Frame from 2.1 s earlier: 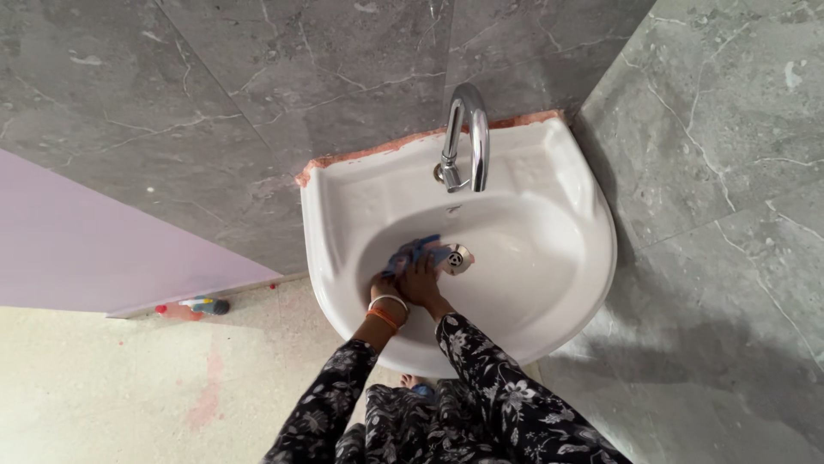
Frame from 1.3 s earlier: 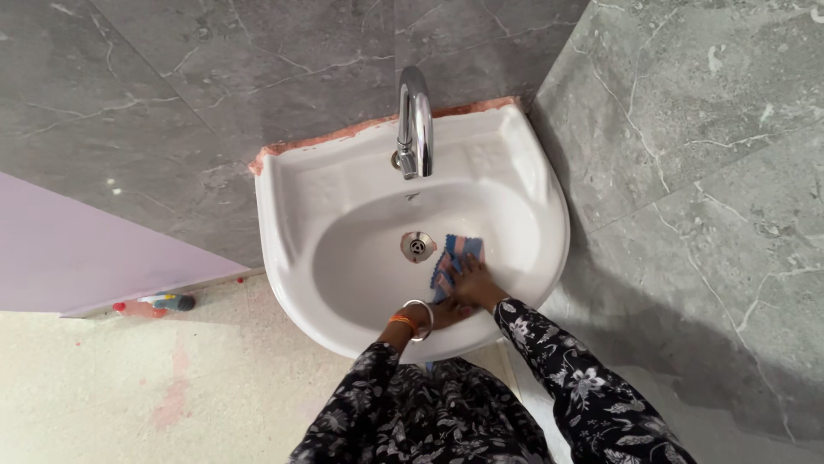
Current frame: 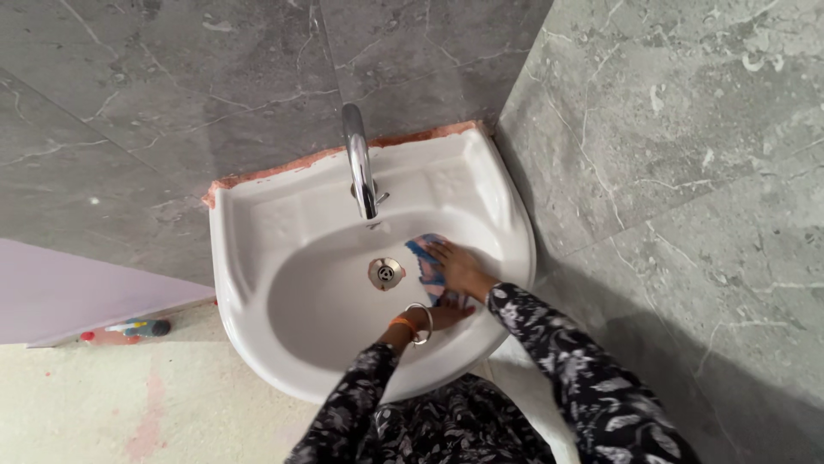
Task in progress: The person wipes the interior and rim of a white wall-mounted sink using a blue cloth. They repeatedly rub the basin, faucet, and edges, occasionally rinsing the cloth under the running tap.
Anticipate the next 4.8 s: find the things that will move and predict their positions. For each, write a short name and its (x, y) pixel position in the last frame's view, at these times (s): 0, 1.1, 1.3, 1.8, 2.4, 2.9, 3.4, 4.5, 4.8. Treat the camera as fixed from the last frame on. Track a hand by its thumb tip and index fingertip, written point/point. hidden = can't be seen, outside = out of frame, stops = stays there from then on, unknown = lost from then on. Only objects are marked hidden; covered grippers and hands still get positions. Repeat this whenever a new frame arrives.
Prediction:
blue and pink striped cloth: (431, 264) (457, 260) (471, 260) (339, 321) (392, 225) (430, 218) (344, 252) (460, 254) (430, 228)
left hand: (476, 313)/(464, 292) (501, 312)/(497, 301) (484, 324)/(479, 315) (360, 318)/(354, 304) (360, 252)/(378, 223) (393, 256)/(411, 219) (320, 305)/(322, 268) (448, 349)/(441, 333) (443, 354)/(434, 344)
right hand: (440, 286)/(427, 255) (476, 280)/(455, 241) (494, 296)/(469, 272) (341, 349)/(343, 338) (407, 207)/(392, 210) (439, 208)/(428, 206) (348, 239)/(363, 244) (453, 244)/(444, 250) (458, 210)/(435, 212)

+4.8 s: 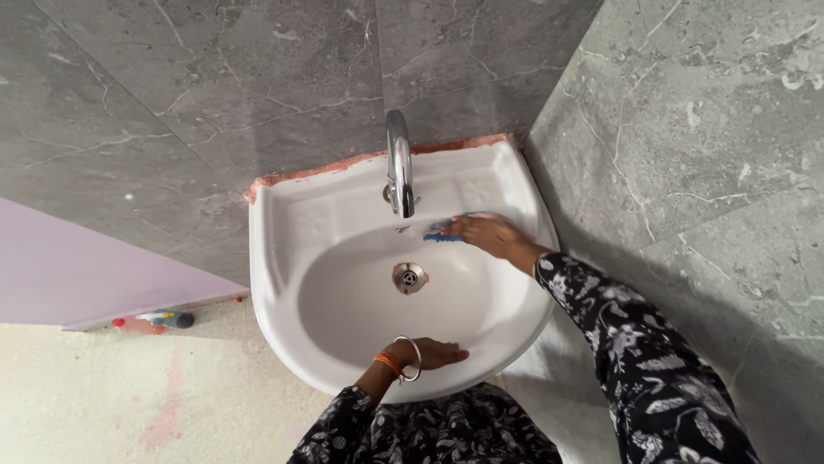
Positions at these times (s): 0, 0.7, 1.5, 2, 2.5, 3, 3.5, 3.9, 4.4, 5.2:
blue and pink striped cloth: (453, 231) (428, 346) (471, 287) (380, 301) (307, 222) (331, 204) (321, 215) (368, 192) (324, 211) (297, 236)
left hand: (464, 354)/(453, 345) (405, 320)/(404, 320) (393, 321)/(388, 315) (326, 270)/(323, 260) (305, 261)/(295, 235) (340, 222)/(333, 197) (328, 231)/(318, 211) (372, 209)/(367, 188) (315, 221)/(305, 205) (305, 263)/(287, 236)
right hand: (481, 215)/(459, 215) (424, 348)/(426, 344) (456, 307)/(446, 295) (365, 294)/(348, 271) (320, 257)/(306, 230) (336, 243)/(333, 201) (318, 250)/(308, 212) (353, 230)/(360, 183) (311, 243)/(303, 204) (299, 281)/(293, 242)

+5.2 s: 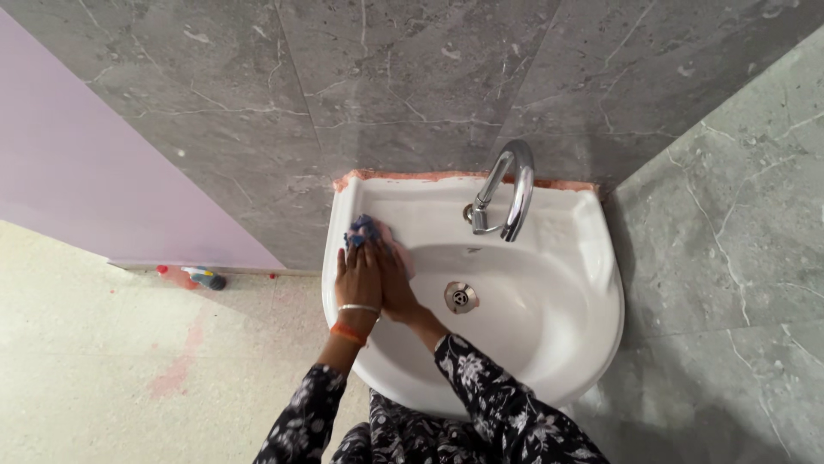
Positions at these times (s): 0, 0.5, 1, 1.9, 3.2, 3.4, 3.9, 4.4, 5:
blue and pink striped cloth: (372, 241) (350, 242) (355, 207) (356, 233) (362, 325) (353, 324) (356, 324) (384, 362) (423, 379)
left hand: (372, 269)/(364, 239) (359, 259)/(335, 230) (355, 215)/(342, 193) (352, 246)/(338, 225) (368, 359)/(350, 324) (354, 345)/(347, 322) (322, 333)/(324, 314) (402, 378)/(380, 343) (404, 404)/(405, 372)
right hand: (361, 284)/(366, 246) (358, 259)/(353, 240) (342, 230)/(365, 199) (349, 254)/(359, 221) (362, 374)/(362, 322) (347, 353)/(357, 314) (341, 338)/(346, 308) (371, 380)/(378, 345) (414, 406)/(408, 374)

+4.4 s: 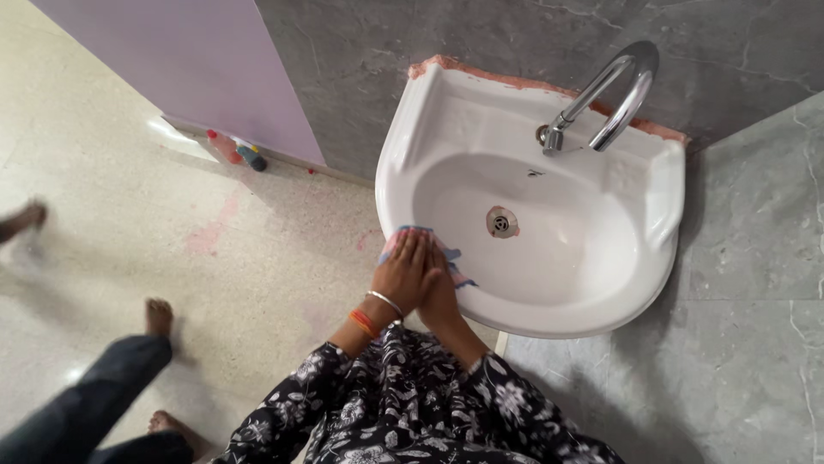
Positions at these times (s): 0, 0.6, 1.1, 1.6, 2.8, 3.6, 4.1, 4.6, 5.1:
blue and pink striped cloth: (425, 253) (460, 277) (542, 318) (551, 327) (619, 321) (655, 277) (646, 229) (648, 223) (654, 211)
left hand: (440, 269)/(424, 234) (435, 298)/(444, 265) (496, 328)/(506, 306) (504, 336)/(517, 312) (576, 342)/(596, 316) (628, 299)/(646, 266) (637, 258)/(657, 229) (635, 249)/(658, 215) (635, 243)/(655, 204)
right hand: (407, 268)/(423, 234) (445, 301)/(447, 268) (508, 340)/(510, 312) (515, 346)/(520, 319) (580, 355)/(605, 320) (625, 303)/(654, 270) (644, 246)/(670, 235) (649, 232)/(675, 228) (655, 215)/(681, 211)

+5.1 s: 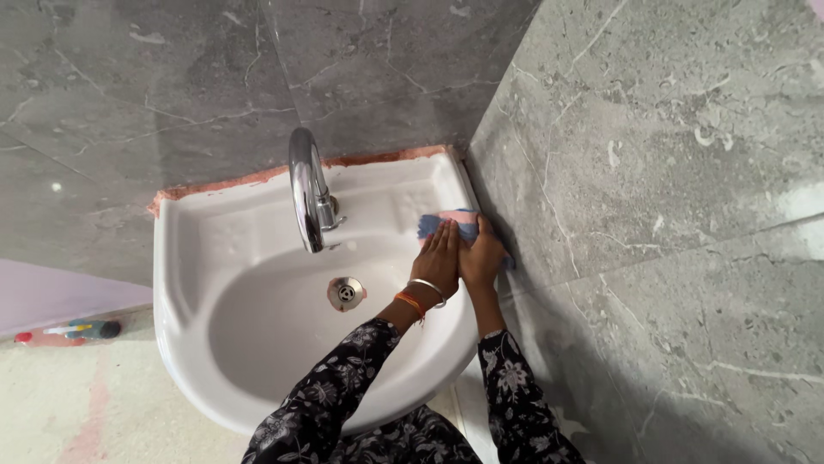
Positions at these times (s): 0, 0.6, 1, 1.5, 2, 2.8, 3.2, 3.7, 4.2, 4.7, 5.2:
blue and pink striped cloth: (455, 228) (443, 190) (439, 173) (438, 183) (437, 171) (416, 197) (410, 202) (404, 204) (391, 202) (416, 206) (442, 242)
left hand: (453, 266)/(451, 223) (451, 229)/(437, 186) (444, 213)/(433, 169) (443, 225)/(433, 183) (448, 224)/(428, 169) (399, 233)/(393, 203) (391, 248)/(387, 212) (381, 245)/(376, 207) (367, 250)/(360, 217) (400, 262)/(404, 219) (426, 297)/(428, 258)
right hand: (457, 231)/(479, 215) (443, 189)/(466, 177) (438, 173)/(459, 159) (441, 190)/(464, 176) (436, 175)/(456, 156) (402, 211)/(416, 185) (396, 213)/(410, 188) (387, 210)/(400, 187) (369, 221)/(356, 195) (413, 224)/(421, 199) (431, 266)/(439, 234)

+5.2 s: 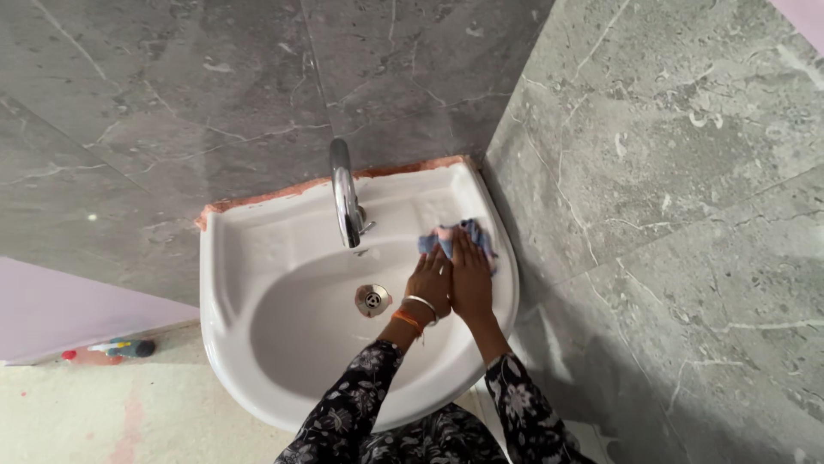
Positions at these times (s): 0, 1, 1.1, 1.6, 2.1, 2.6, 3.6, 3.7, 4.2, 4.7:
blue and pink striped cloth: (458, 241) (455, 203) (453, 200) (429, 205) (423, 187) (378, 192) (389, 222) (406, 216) (394, 230) (317, 227)
left hand: (445, 296)/(445, 258) (427, 254)/(425, 216) (426, 247)/(421, 209) (412, 244)/(399, 212) (399, 251)/(390, 216) (350, 262)/(348, 241) (344, 221)/(344, 211) (349, 222)/(348, 211) (338, 212)/(349, 198) (356, 208)/(355, 193)
right hand: (449, 264)/(457, 233) (430, 220)/(443, 196) (427, 213)/(444, 191) (408, 211)/(413, 195) (405, 202)/(426, 178) (364, 228)/(365, 198) (398, 237)/(387, 221) (404, 236)/(396, 215) (388, 252)/(384, 237) (313, 258)/(304, 237)

